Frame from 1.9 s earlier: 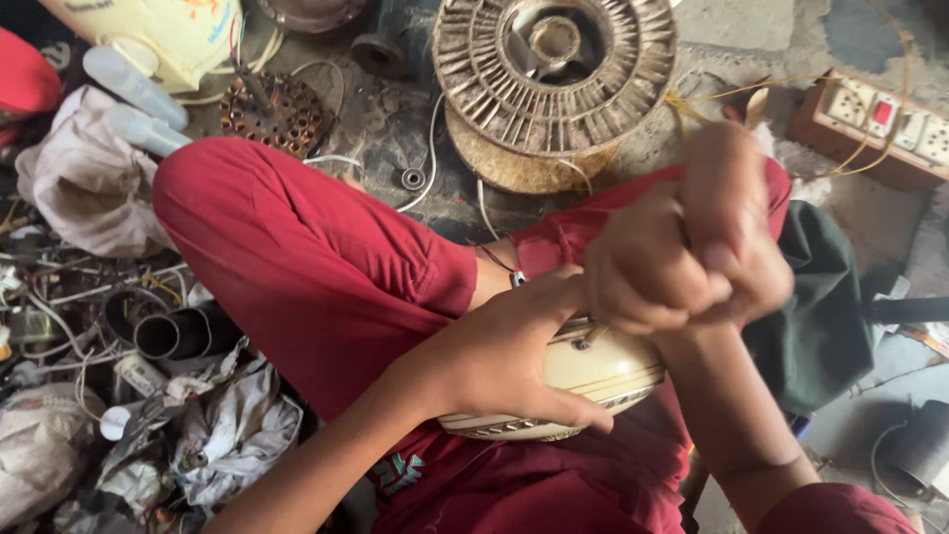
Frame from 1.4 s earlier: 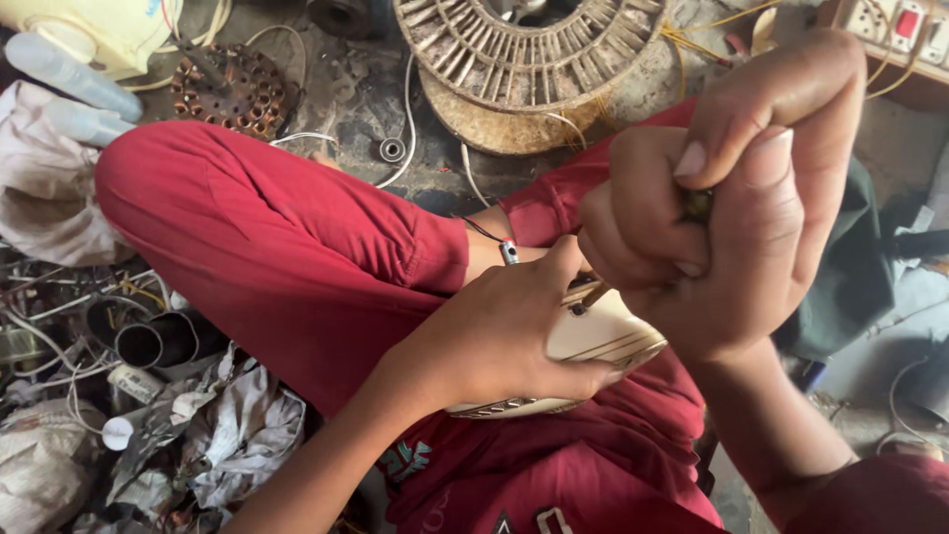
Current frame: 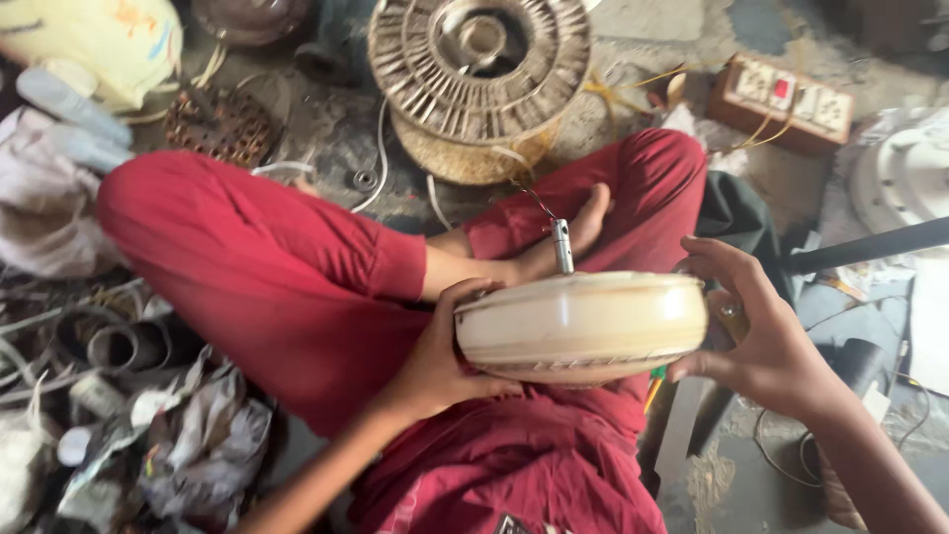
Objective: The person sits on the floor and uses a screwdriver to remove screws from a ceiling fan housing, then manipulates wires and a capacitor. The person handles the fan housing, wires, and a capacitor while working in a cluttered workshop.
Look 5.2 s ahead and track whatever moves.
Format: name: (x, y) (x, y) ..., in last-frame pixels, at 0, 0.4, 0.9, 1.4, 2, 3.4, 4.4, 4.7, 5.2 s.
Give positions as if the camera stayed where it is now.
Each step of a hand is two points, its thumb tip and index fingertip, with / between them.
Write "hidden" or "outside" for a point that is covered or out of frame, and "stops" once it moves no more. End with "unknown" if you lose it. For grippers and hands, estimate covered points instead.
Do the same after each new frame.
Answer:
cream ceiling fan motor housing: (580, 328) (564, 319) (490, 311) (457, 315) (477, 299) (472, 306) (474, 333) (473, 321) (478, 304)
yellow-handled screwdriver: (727, 314) (669, 313) (610, 310) (477, 194) (458, 187) (446, 206) (458, 215) (462, 218) (477, 219)
left hand: (520, 394)/(489, 283) (526, 377)/(481, 288) (468, 358)/(430, 250) (473, 317)/(461, 231) (492, 323)/(486, 219) (491, 318)/(484, 238) (485, 288)/(486, 260) (481, 279)/(478, 260) (520, 327)/(486, 255)
right hand: (672, 372)/(700, 243) (633, 372)/(670, 246) (562, 346)/(592, 241) (546, 28)/(544, 103) (449, 32)/(490, 124) (471, 151)/(453, 191) (524, 213)/(500, 208) (492, 162)/(475, 213) (527, 159)/(521, 218)

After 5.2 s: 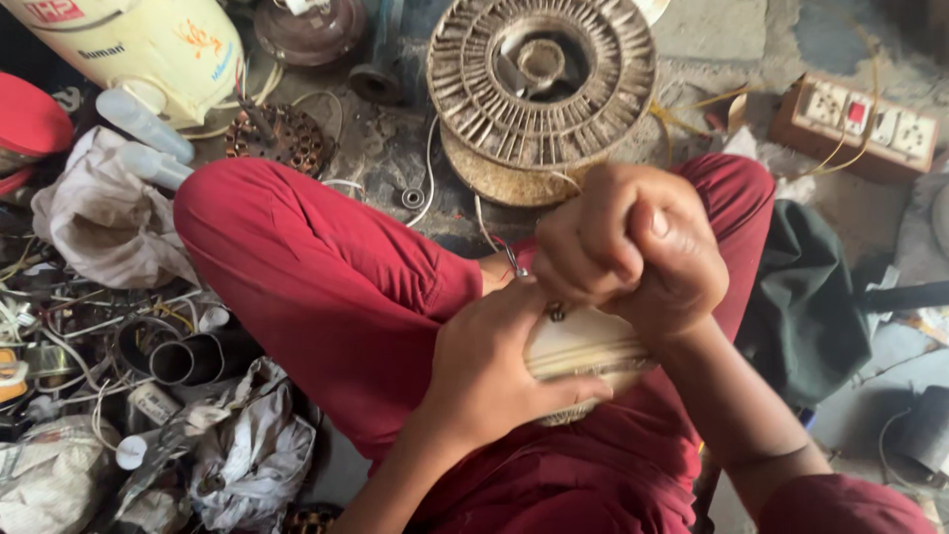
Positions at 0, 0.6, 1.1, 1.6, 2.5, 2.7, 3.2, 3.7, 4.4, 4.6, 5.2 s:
cream ceiling fan motor housing: (558, 356) (539, 353) (517, 391) (606, 401) (570, 410) (564, 311) (563, 39) (566, 29) (564, 30) (562, 26) (575, 16)
yellow-handled screwdriver: (587, 282) (586, 288) hidden hidden hidden hidden (619, 216) (600, 197) (600, 269) (600, 286) (600, 331)
left hand: (605, 385)/(566, 303) (610, 381)/(569, 294) (628, 364)/(613, 314) (580, 400)/(560, 317) (613, 375)/(617, 365) (613, 274)/(612, 262) outside outside outside outside outside
right hand: (662, 223)/(634, 280) (662, 186)/(617, 234) (664, 318)/(600, 328) (712, 286)/(700, 283) (674, 413)/(652, 386) (680, 319)/(672, 276) (653, 87)/(663, 59) (655, 82)/(665, 60) (645, 89)/(665, 71) (643, 81)/(668, 62) (609, 309)/(644, 268)

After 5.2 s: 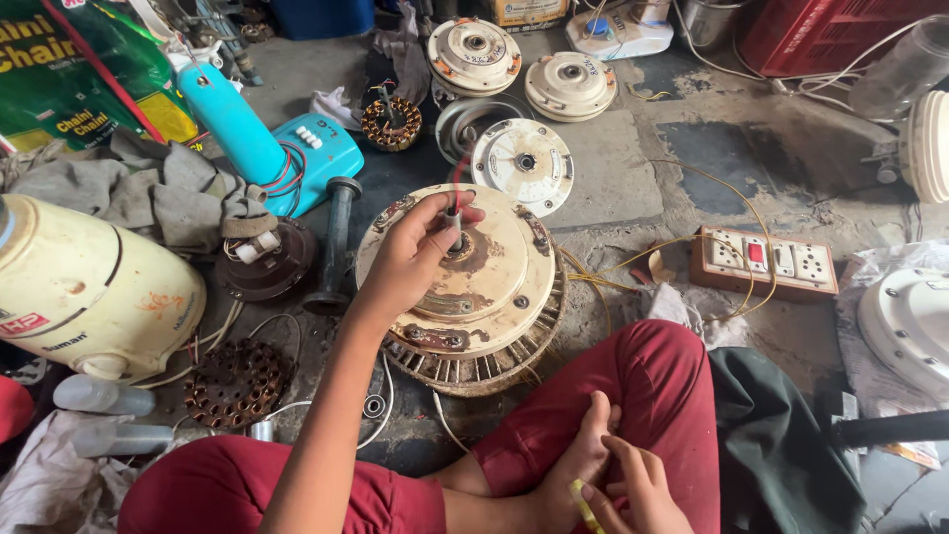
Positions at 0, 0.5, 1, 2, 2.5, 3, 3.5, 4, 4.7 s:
cream ceiling fan motor housing: (457, 267) (463, 279) (461, 280) (462, 261) (454, 243) (456, 252) (454, 269) stops
yellow-handled screwdriver: (587, 509) (552, 511) stops
left hand: (456, 231)/(470, 198) (439, 163)/(448, 155) (433, 146)/(458, 139) (379, 238)/(387, 212) (369, 242)/(381, 205) (377, 239)/(381, 206) (472, 224)/(472, 209) stops
right hand: (584, 492)/(607, 435) (538, 363)/(567, 307) (486, 163)/(485, 136) (544, 221)/(536, 201) (550, 219)/(542, 187) (555, 224)/(546, 192) (557, 235)/(544, 203) stops

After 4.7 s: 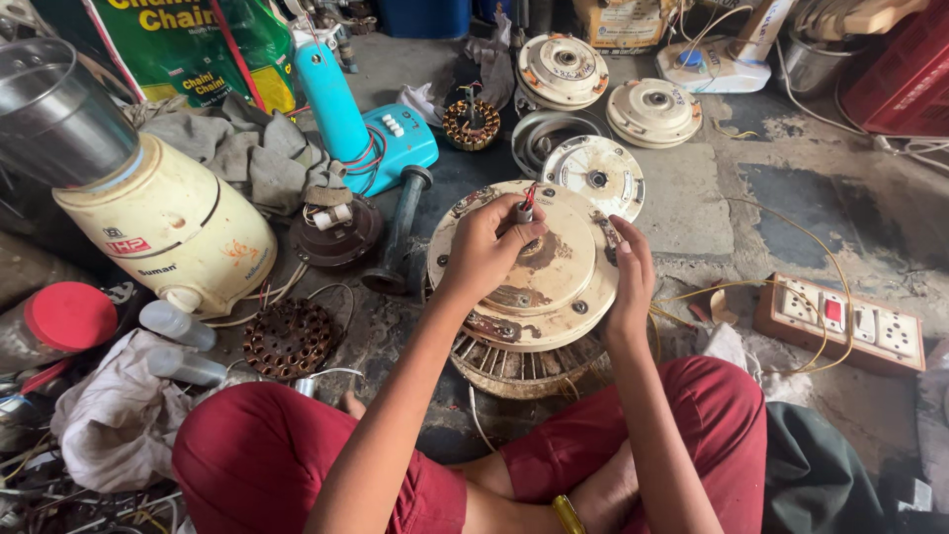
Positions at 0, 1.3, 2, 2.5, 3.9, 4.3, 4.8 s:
yellow-handled screwdriver: (569, 516) (567, 523) (585, 493) (656, 338) (572, 283) (565, 281) (541, 285)
left hand: (543, 226)/(540, 219) (514, 217)/(531, 208) (524, 222)/(518, 209) (539, 228)/(527, 206) (521, 213)/(535, 213) stops
right hand: (625, 249)/(613, 220) (559, 515)/(577, 487) (585, 486)/(580, 452) (691, 354)/(700, 347) (591, 333)/(584, 304) (579, 329)/(572, 296) (533, 351)/(544, 297)

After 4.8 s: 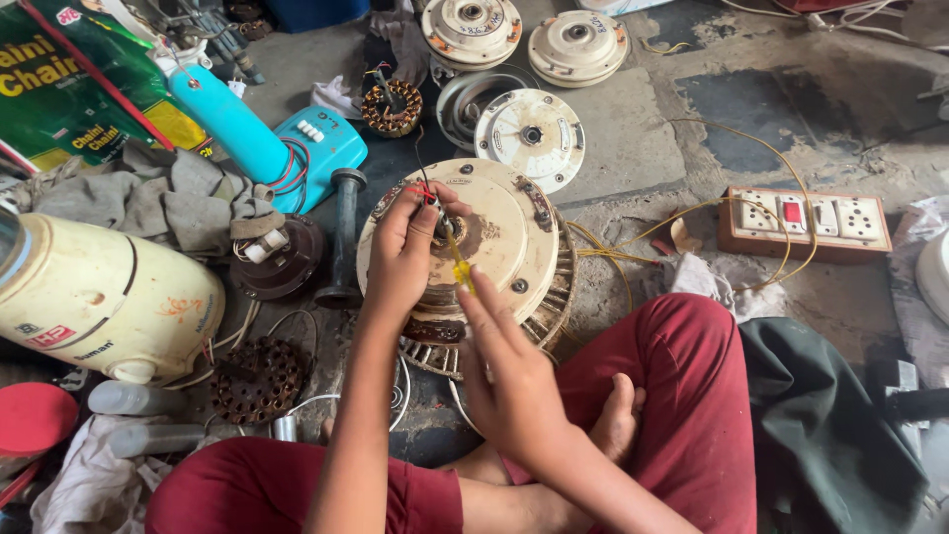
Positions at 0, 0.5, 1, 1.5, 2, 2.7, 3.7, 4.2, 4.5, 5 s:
yellow-handled screwdriver: (463, 274) (442, 301) (465, 276) (589, 194) (582, 265) (501, 276) (470, 268) (465, 290) (456, 296) (510, 293)
left hand: (432, 202)/(450, 199) (440, 204)/(449, 202) (442, 208)/(442, 192) (465, 207)/(453, 196) (447, 205)/(447, 192) (444, 203)/(450, 195) (446, 197)/(462, 194) (458, 201)/(466, 199) (467, 205)/(471, 202) (451, 204)/(453, 195)
right hand: (468, 346)/(464, 289) (436, 366)/(433, 310) (467, 330)/(481, 264) (591, 195)/(603, 182) (584, 283)/(589, 258) (492, 283)/(488, 249) (469, 285)/(473, 246) (472, 295)/(461, 250) (471, 310)/(468, 254) (524, 311)/(506, 281)

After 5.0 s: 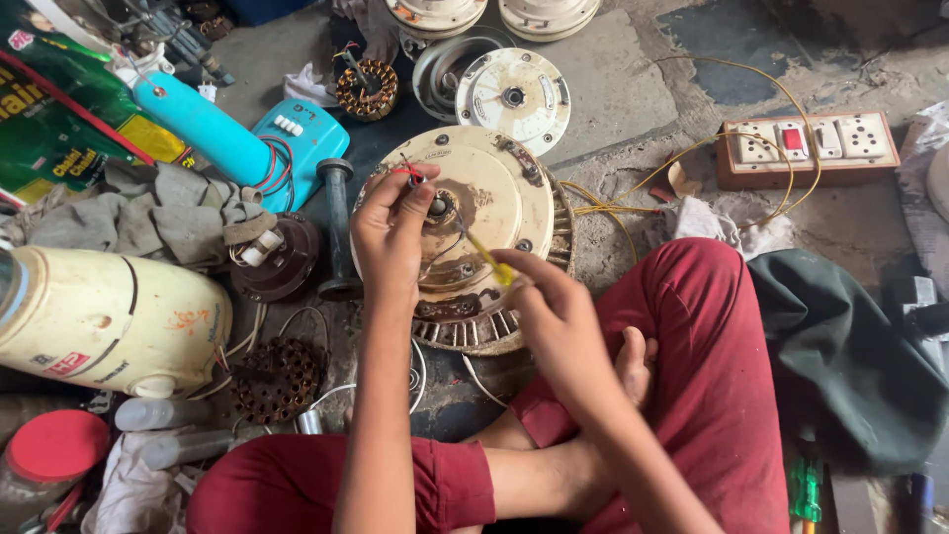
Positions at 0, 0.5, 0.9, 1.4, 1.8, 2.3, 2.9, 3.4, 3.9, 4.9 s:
yellow-handled screwdriver: (500, 268) (486, 241) (469, 246) (429, 283) (496, 254) (479, 239) (454, 261) (466, 233) (639, 188) (497, 229)
right hand: (516, 285)/(494, 257) (498, 247)/(470, 220) (479, 258)/(472, 221) (437, 282)/(427, 260) (504, 265)/(487, 225) (484, 255)/(464, 219) (449, 268)/(450, 227) (466, 245)/(465, 209) (634, 200)/(645, 173) (500, 240)/(480, 209)

